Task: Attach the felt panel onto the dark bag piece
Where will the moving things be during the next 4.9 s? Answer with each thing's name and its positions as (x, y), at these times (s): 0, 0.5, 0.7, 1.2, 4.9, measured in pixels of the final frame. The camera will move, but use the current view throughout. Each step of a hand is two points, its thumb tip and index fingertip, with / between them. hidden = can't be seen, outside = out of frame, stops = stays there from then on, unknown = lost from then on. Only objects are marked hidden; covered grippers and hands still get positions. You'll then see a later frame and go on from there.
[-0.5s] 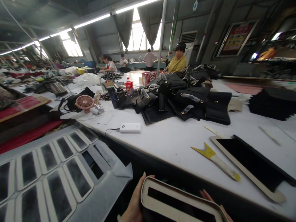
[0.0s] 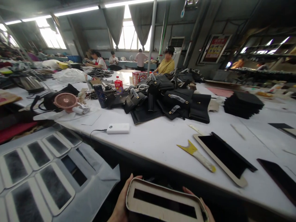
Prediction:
dark bag piece with beige rim: (164, 205) (165, 206) (162, 208) (161, 207) (150, 196)
dark felt panel with beige border: (55, 187) (55, 187) (55, 187) hidden (13, 197)
left hand: (133, 174)/(141, 177) (132, 175)/(141, 178) (135, 176)/(141, 176) (136, 174)/(142, 174) (5, 154)/(16, 153)

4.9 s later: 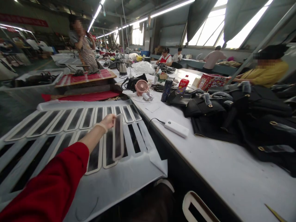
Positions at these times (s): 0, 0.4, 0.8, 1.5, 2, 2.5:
dark bag piece with beige rim: (200, 213) (200, 213) (200, 213) outside outside outside
dark felt panel with beige border: (118, 137) (173, 149) outside outside outside outside
left hand: (117, 109)/(120, 111) (165, 115)/(164, 114) (279, 153)/(266, 138) (211, 211)/(199, 179) (225, 221)/(223, 212) outside/(213, 217)

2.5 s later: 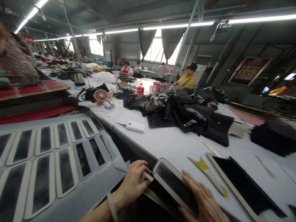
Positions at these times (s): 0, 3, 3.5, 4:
dark bag piece with beige rim: (153, 205) (145, 203) (140, 207) (140, 207)
dark felt panel with beige border: (177, 186) (150, 184) (147, 187) (149, 187)
left hand: (148, 186)/(152, 175) (140, 170)/(146, 174) (139, 171)/(144, 175) (146, 176)/(150, 174)
right hand: (185, 201)/(183, 176) (152, 192)/(143, 179) (150, 192)/(142, 180) (153, 189)/(150, 176)

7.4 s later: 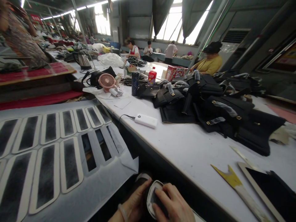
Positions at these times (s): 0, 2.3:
dark bag piece with beige rim: (147, 211) outside
dark felt panel with beige border: (161, 204) outside
right hand: (158, 205)/(154, 196) (154, 211)/(155, 197)

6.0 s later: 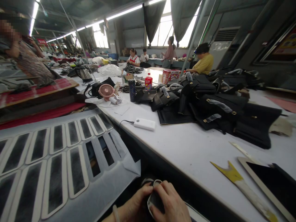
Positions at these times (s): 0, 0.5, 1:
dark bag piece with beige rim: (147, 213) (148, 213) (156, 217)
dark felt panel with beige border: (166, 207) (166, 208) (185, 215)
left hand: (153, 187)/(162, 187) (152, 190)/(155, 178) (157, 187)/(160, 179)
right hand: (157, 204)/(152, 192) (158, 205)/(155, 187) (168, 200)/(159, 186)

